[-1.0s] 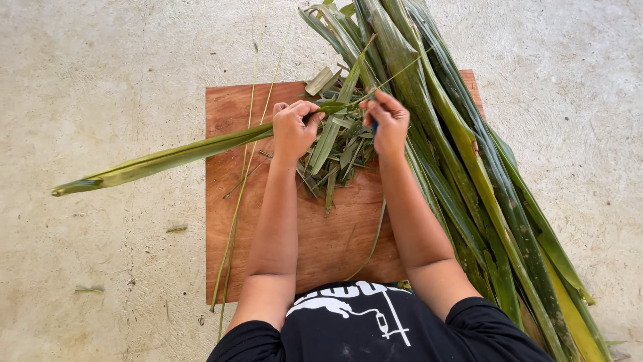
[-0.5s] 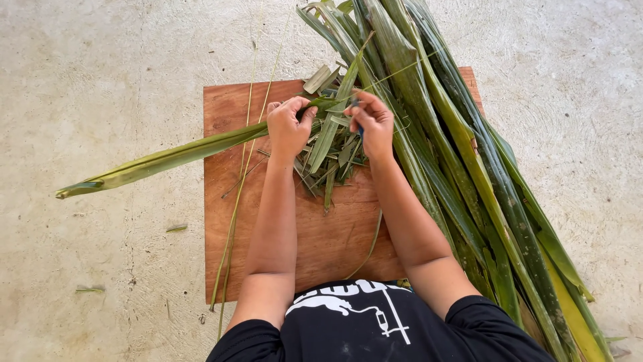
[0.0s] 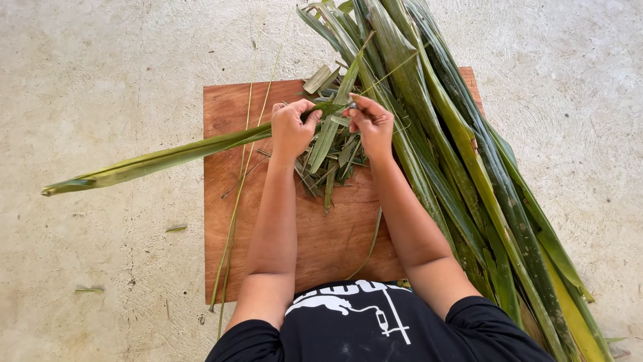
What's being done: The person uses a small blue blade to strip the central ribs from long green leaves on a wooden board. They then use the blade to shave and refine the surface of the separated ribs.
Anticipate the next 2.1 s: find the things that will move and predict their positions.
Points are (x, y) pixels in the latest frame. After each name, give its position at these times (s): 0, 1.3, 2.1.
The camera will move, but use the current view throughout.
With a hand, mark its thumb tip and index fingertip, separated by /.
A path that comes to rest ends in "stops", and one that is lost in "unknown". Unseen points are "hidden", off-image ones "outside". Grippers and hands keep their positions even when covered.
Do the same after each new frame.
small blue blade: (359, 114) (386, 115) (369, 134)
left hand: (319, 109)/(316, 112) (321, 117)/(316, 114) (329, 113)/(327, 93)
right hand: (352, 110)/(350, 95) (385, 95)/(387, 83) (368, 104)/(364, 95)

